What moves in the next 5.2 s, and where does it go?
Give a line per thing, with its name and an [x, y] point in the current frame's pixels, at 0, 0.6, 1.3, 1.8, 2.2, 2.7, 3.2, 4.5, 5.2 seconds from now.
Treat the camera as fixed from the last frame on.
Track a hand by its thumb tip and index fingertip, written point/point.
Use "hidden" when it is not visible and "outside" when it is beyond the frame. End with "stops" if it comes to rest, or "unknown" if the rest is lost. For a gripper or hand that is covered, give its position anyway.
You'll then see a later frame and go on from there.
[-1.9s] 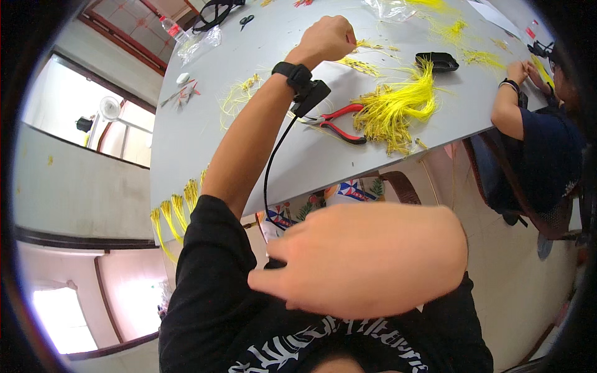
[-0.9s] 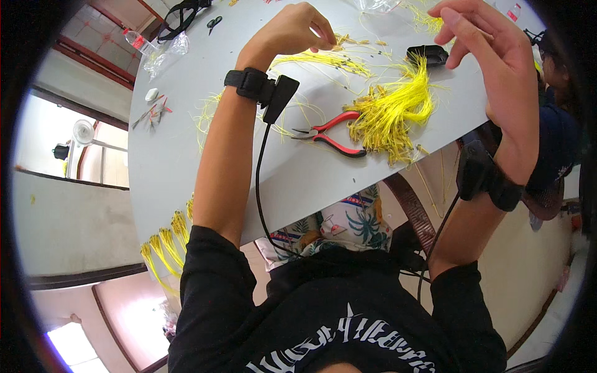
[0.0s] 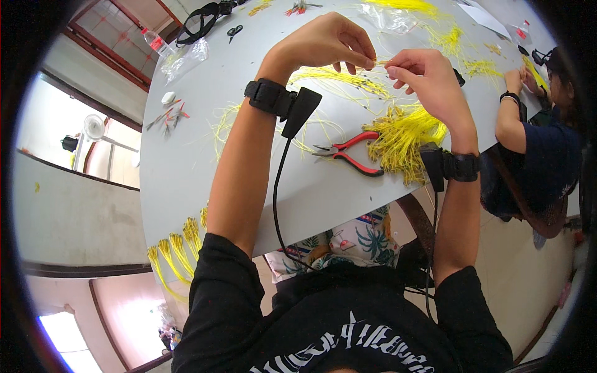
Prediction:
thin yellow cord: [381, 63] [367, 57] [373, 23] [401, 31] [427, 44] [438, 47] [443, 50] [435, 64] [426, 68]
left hand: [373, 65]/[370, 62] [349, 45]/[347, 42] [361, 16]/[359, 8] [390, 31]/[387, 18] [352, 62]/[361, 61] [343, 61]/[352, 60] [332, 55]/[346, 52] [350, 45]/[350, 29] [349, 23]/[344, 8]
right hand: [389, 71]/[389, 65] [388, 75]/[383, 70] [385, 45]/[379, 32] [409, 29]/[397, 23] [435, 24]/[419, 12] [445, 27]/[429, 11] [451, 30]/[432, 14] [428, 43]/[417, 31] [416, 48]/[411, 36]

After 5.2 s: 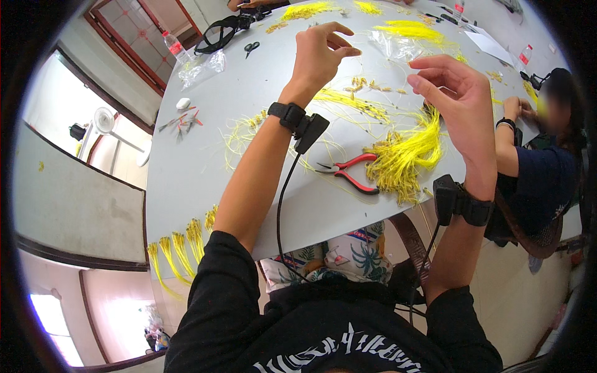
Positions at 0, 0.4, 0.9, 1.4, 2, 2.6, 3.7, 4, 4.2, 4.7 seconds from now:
thin yellow cord: [422, 97] [408, 66] [429, 54] [430, 55] [425, 54] [437, 75] [423, 60] [419, 60] [422, 62] [424, 82]
small gold clasp: hidden hidden [416, 43] [420, 48] [421, 56] [425, 65] [411, 68] [410, 72] [414, 73] [421, 81]
left hand: [358, 51]/[355, 36] [349, 26]/[349, 17] [406, 50]/[415, 35] [414, 53]/[415, 38] [421, 65]/[421, 39] [422, 44]/[431, 39] [424, 26]/[415, 26] [411, 17]/[406, 22] [408, 25]/[402, 23] [394, 18]/[413, 23]
right hand: [414, 79]/[411, 68] [414, 75]/[410, 68] [439, 59]/[437, 50] [438, 60]/[435, 51] [434, 58]/[432, 49] [438, 61]/[429, 52] [423, 64]/[420, 59] [423, 68]/[419, 64] [424, 70]/[420, 68] [425, 73]/[418, 61]

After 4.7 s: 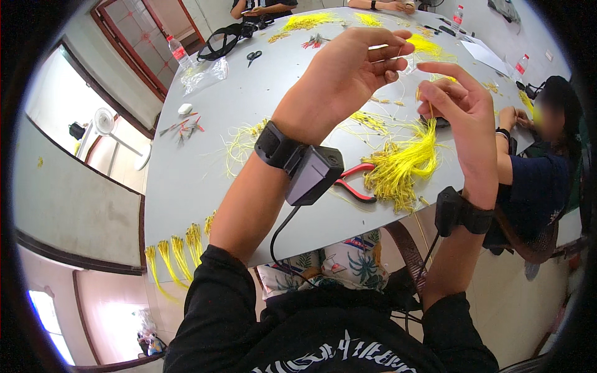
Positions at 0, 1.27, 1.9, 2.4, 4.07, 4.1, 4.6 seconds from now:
thin yellow cord: [422, 95] [467, 132] [433, 67] [463, 79] [440, 77] [446, 86] [430, 72]
small gold clasp: [419, 94] [431, 102] [417, 85] [418, 92] [421, 94] [419, 92] [415, 93]
left hand: [395, 34]/[413, 38] [449, 94]/[447, 44] [426, 69]/[426, 52] [422, 74]/[424, 67] [425, 68]/[428, 52] [424, 65]/[427, 49] [410, 61]/[418, 43]
right hand: [423, 86]/[417, 75] [440, 79]/[436, 50] [447, 74]/[454, 48] [468, 73]/[462, 63] [438, 73]/[438, 54] [435, 76]/[436, 50] [428, 84]/[440, 45]

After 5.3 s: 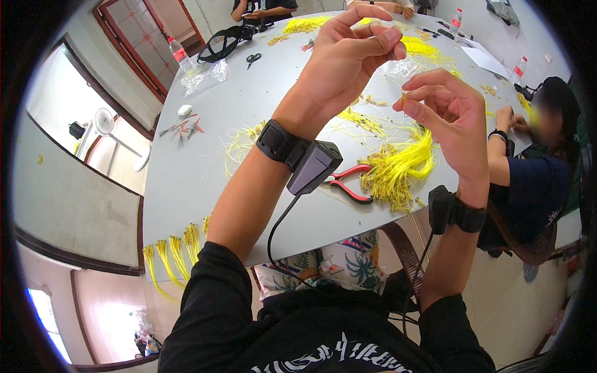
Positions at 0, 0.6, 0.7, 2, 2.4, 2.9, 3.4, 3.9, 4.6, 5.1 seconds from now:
thin yellow cord: [406, 75] [433, 85] [436, 89] [466, 87] [470, 85] [443, 98] [492, 110] [470, 101] [479, 113] [480, 106]
small gold clasp: [404, 97] hidden hidden hidden hidden hidden [446, 77] [425, 81] [430, 85] [434, 73]
left hand: [391, 32]/[390, 16] [426, 101]/[424, 49] [428, 106]/[430, 52] [432, 93]/[434, 52] [440, 82]/[441, 51] [437, 67]/[436, 39] [347, 93]/[347, 89] [355, 105]/[355, 100] [357, 114]/[356, 112] [372, 76]/[369, 73]
right hand: [404, 102]/[407, 81] [441, 69]/[421, 67] [445, 71]/[425, 75] [443, 87]/[443, 71] [442, 77]/[438, 74] [447, 71]/[430, 59] [468, 72]/[451, 58] [437, 74]/[424, 70] [442, 77]/[428, 71] [445, 69]/[431, 62]

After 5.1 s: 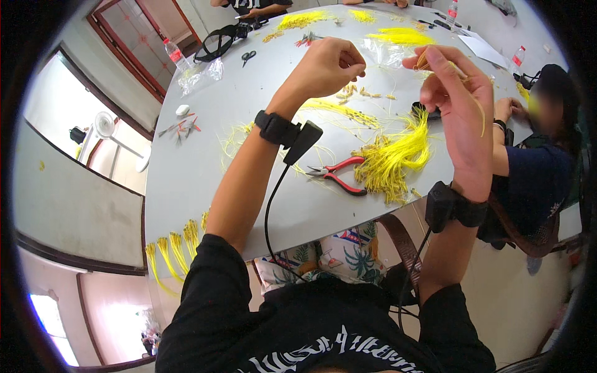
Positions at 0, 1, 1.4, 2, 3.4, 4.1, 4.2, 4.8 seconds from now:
thin yellow cord: [470, 91] [435, 80] [433, 78] [444, 83] [447, 89] [450, 89] [450, 89] [443, 90]
small gold clasp: [421, 61] [399, 59] [396, 56] [407, 49] [411, 50] [413, 50] [413, 50] [405, 53]
small gold clasp: hidden [369, 47] [380, 38] [386, 38] [386, 38] [381, 35] [380, 35] [393, 43]
left hand: [363, 68]/[360, 65] [368, 51]/[371, 39] [370, 41]/[375, 33] [376, 40]/[382, 32] [377, 42]/[381, 33] [373, 38]/[376, 32] [372, 38]/[375, 31] [386, 48]/[389, 37]
right hand: [431, 55]/[417, 49] [403, 65]/[395, 55] [401, 63]/[396, 53] [414, 56]/[406, 49] [417, 54]/[412, 42] [418, 54]/[414, 42] [418, 54]/[414, 42] [409, 58]/[409, 42]

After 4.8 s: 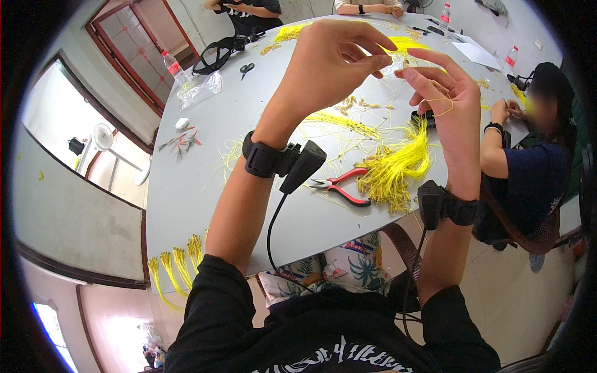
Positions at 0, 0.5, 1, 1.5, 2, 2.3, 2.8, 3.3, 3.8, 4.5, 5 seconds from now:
thin yellow cord: [443, 100] [438, 101] [434, 88] [419, 62] [417, 72] [423, 73] [426, 68] [418, 60] [410, 55] [409, 53] [424, 60]
small gold clasp: [406, 64] [398, 72] [398, 60] [391, 59] [385, 59] [389, 62] [395, 68] [383, 69] [380, 59] [375, 60] [372, 62]
small gold clasp: [394, 55] [399, 67] hidden hidden hidden hidden hidden hidden hidden hidden hidden
left hand: [387, 61]/[389, 48] [392, 67]/[395, 62] [392, 53]/[396, 49] [387, 43]/[392, 40] [379, 48]/[381, 49] [379, 59]/[370, 53] [383, 53]/[393, 56] [381, 54]/[382, 61] [368, 38]/[383, 47] [375, 48]/[373, 51] [368, 38]/[382, 43]
right hand: [410, 69]/[409, 53] [401, 76]/[406, 49] [401, 67]/[415, 44] [384, 73]/[391, 48] [400, 65]/[404, 44] [399, 63]/[413, 36] [409, 65]/[402, 58] [417, 61]/[422, 47] [414, 59]/[429, 42] [435, 54]/[444, 35] [429, 57]/[433, 42]

